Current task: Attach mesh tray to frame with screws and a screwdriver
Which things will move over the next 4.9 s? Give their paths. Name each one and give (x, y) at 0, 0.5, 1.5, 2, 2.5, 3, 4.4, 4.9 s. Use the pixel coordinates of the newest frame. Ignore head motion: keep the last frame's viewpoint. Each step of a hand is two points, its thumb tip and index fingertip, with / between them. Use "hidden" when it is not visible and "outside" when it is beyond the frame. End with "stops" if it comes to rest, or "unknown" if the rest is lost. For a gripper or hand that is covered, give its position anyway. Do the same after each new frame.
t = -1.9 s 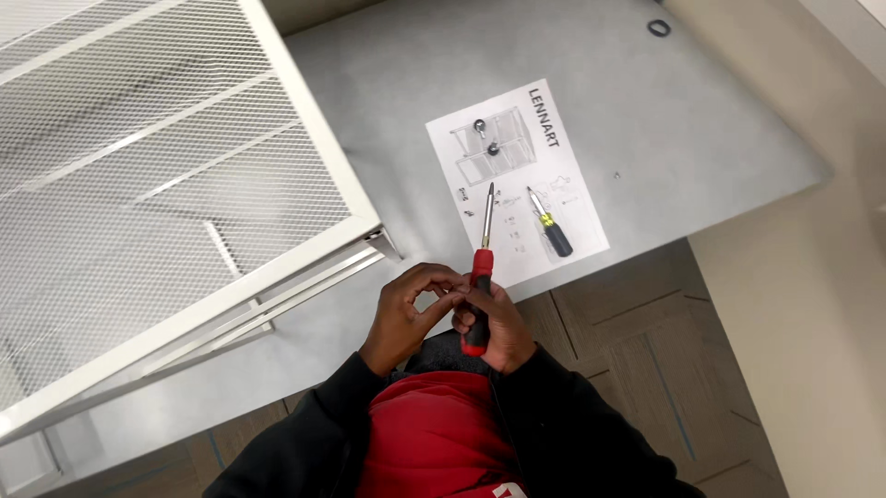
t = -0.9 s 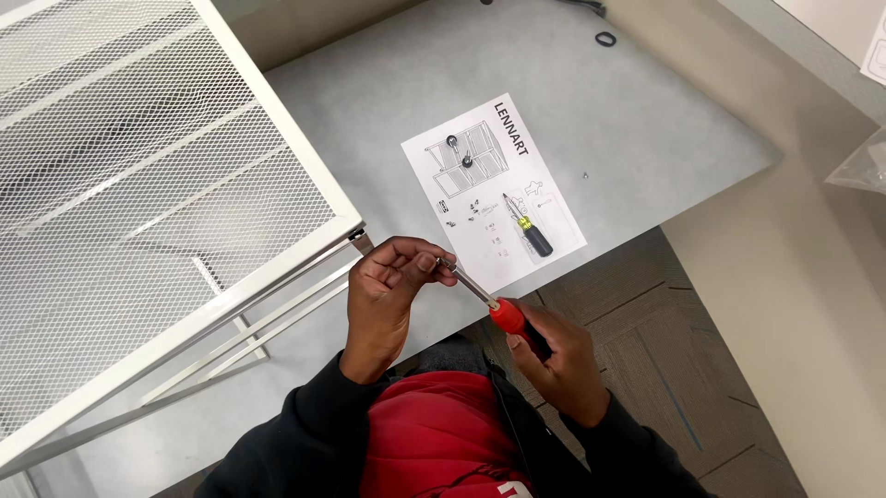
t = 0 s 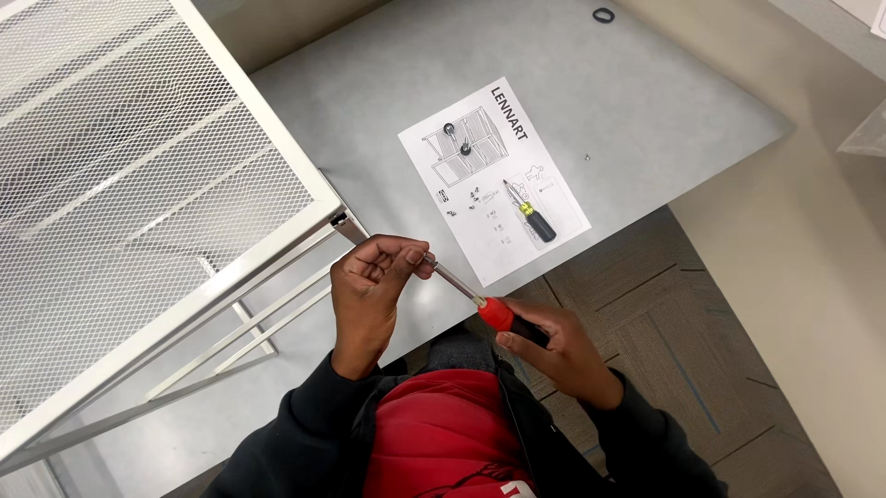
small metal screw: (425, 256) (426, 247) (350, 224) (355, 214) (366, 232) (388, 233) (394, 244) (413, 242)
left hand: (418, 249)/(423, 249) (369, 274)/(328, 255) (326, 227)/(298, 221) (329, 222)/(297, 226) (350, 242)/(319, 244) (373, 236)/(354, 228) (400, 233)/(392, 227) (410, 238)/(400, 228)
right hand: (498, 332)/(485, 300) (490, 335)/(471, 312) (464, 349)/(438, 306) (463, 336)/(440, 291) (450, 352)/(444, 263) (413, 328)/(415, 211) (394, 341)/(407, 227) (407, 333)/(427, 222)

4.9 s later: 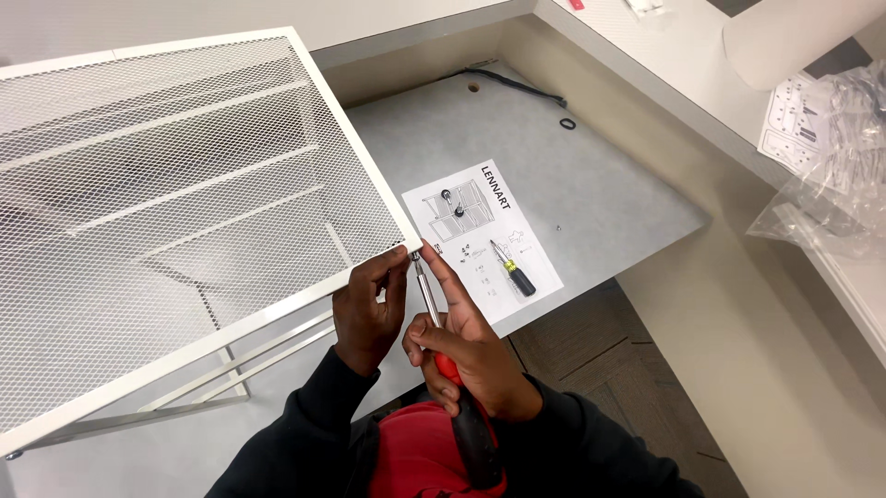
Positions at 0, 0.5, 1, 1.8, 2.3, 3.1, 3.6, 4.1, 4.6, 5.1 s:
small metal screw: (415, 256) (417, 259) (410, 264) (401, 263) (397, 260) (398, 263) (400, 262) (401, 264) (401, 258) (402, 252)
left hand: (400, 266)/(395, 254) (403, 271)/(397, 259) (396, 272)/(387, 263) (381, 278)/(377, 261) (373, 282)/(372, 262) (378, 281)/(374, 263) (379, 278)/(378, 263) (383, 279)/(381, 264) (397, 301)/(405, 275) (417, 314)/(437, 310)
right hand: (410, 330)/(422, 245) (463, 398)/(444, 402) (478, 395)/(470, 380) (493, 443)/(503, 414) (494, 418)/(494, 393) (458, 437)/(494, 406) (475, 432)/(497, 402) (474, 442)/(499, 404) (503, 426)/(493, 403) (459, 428)/(494, 395)

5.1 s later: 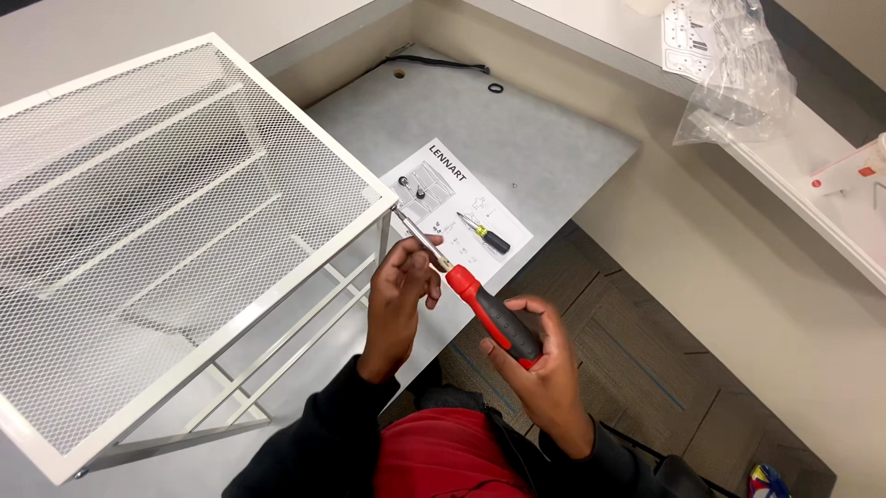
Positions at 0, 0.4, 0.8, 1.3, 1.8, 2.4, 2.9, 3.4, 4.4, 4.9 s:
small metal screw: (395, 208) (392, 200) (385, 189) (376, 182) (371, 177) (363, 167) (362, 164) (359, 161) (363, 155) (359, 153)
left hand: (424, 253)/(439, 250) (435, 231)/(447, 241) (426, 215)/(439, 226) (415, 205)/(429, 216) (411, 195)/(427, 207) (398, 183)/(416, 191) (399, 179)/(416, 186) (395, 176)/(415, 182) (400, 170)/(418, 175) (397, 169)/(417, 174)
right hand: (485, 344)/(507, 309) (521, 302)/(503, 292) (536, 287)/(497, 274) (515, 296)/(513, 260) (516, 291)/(512, 266) (521, 279)/(510, 243) (528, 242)/(494, 250) (519, 234)/(484, 253) (503, 251)/(505, 209) (494, 254)/(494, 208)

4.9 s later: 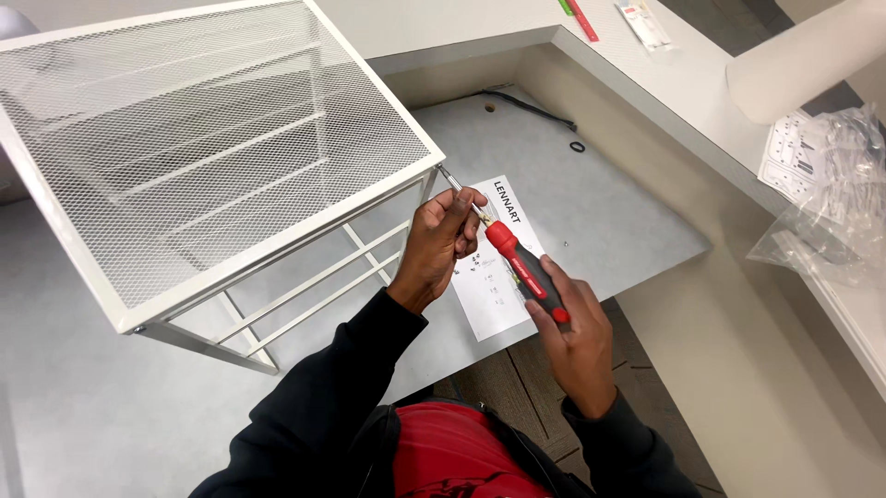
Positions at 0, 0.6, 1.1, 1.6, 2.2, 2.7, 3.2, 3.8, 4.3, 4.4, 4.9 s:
small metal screw: (140, 329) (140, 329) (140, 329) (140, 329) (28, 327) (28, 321) outside outside outside outside outside
left hand: (467, 189)/(484, 199) (477, 202)/(491, 204) (426, 259)/(436, 252) (295, 312)/(349, 320) (256, 327)/(311, 338) (260, 326)/(304, 338) (242, 323)/(280, 336) (236, 323)/(270, 336) (227, 329)/(266, 343) (228, 325)/(266, 340) (211, 325)/(253, 340)
right hand: (533, 301)/(548, 257) (544, 291)/(534, 264) (557, 281)/(541, 259) (399, 397)/(411, 344) (344, 428)/(368, 367) (338, 426)/(363, 371) (313, 455)/(354, 387) (346, 418)/(303, 409) (312, 439)/(299, 411) (298, 447)/(329, 392) (272, 474)/(305, 400)

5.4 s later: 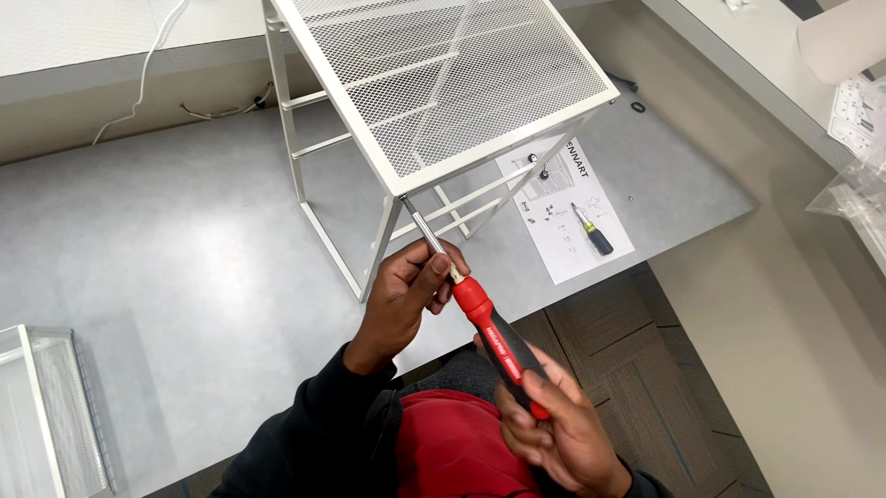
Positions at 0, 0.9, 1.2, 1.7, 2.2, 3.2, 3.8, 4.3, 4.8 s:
left hand: (444, 258)/(462, 273) (287, 11)/(296, 29) (384, 24)/(429, 79) (435, 44)/(440, 41) (372, 60)/(362, 75) (377, 111)/(368, 108) (446, 106)/(440, 103) (470, 136)/(449, 127) (465, 189)/(447, 179)
right hand: (521, 375)/(479, 341) (579, 365)/(565, 353) (571, 364)/(559, 352) (608, 356)/(602, 344) (587, 327)/(583, 320) (567, 270)/(560, 264) (585, 263)/(586, 260) (543, 255)/(546, 249) (528, 237)/(525, 225)

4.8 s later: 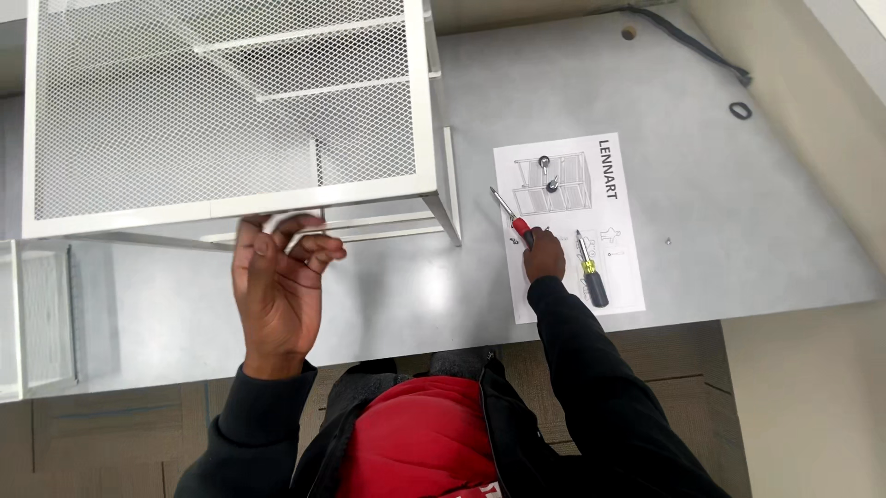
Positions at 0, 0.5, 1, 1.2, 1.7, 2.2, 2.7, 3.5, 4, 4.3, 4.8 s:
small metal screw: hidden hidden hidden hidden hidden (381, 290) (301, 318) (240, 340) (194, 331) (239, 276) (225, 264)
left hand: (263, 240)/(276, 215) (363, 284)/(371, 278) (428, 320)/(435, 309) (452, 331)/(461, 314) (459, 347)/(459, 339) (373, 288)/(379, 288) (294, 319)/(303, 318) (234, 333)/(239, 332) (189, 324)/(197, 321) (104, 254)/(131, 223) (146, 193)/(181, 187)
right hand: (529, 250)/(533, 234) (532, 256)/(534, 249) (485, 292)/(493, 285) (453, 339)/(466, 328) (459, 339)/(472, 328) (434, 365)/(432, 357) (366, 401)/(380, 365) (294, 427)/(321, 387) (250, 414)/(270, 391) (248, 391)/(265, 365) (233, 384)/(254, 355)

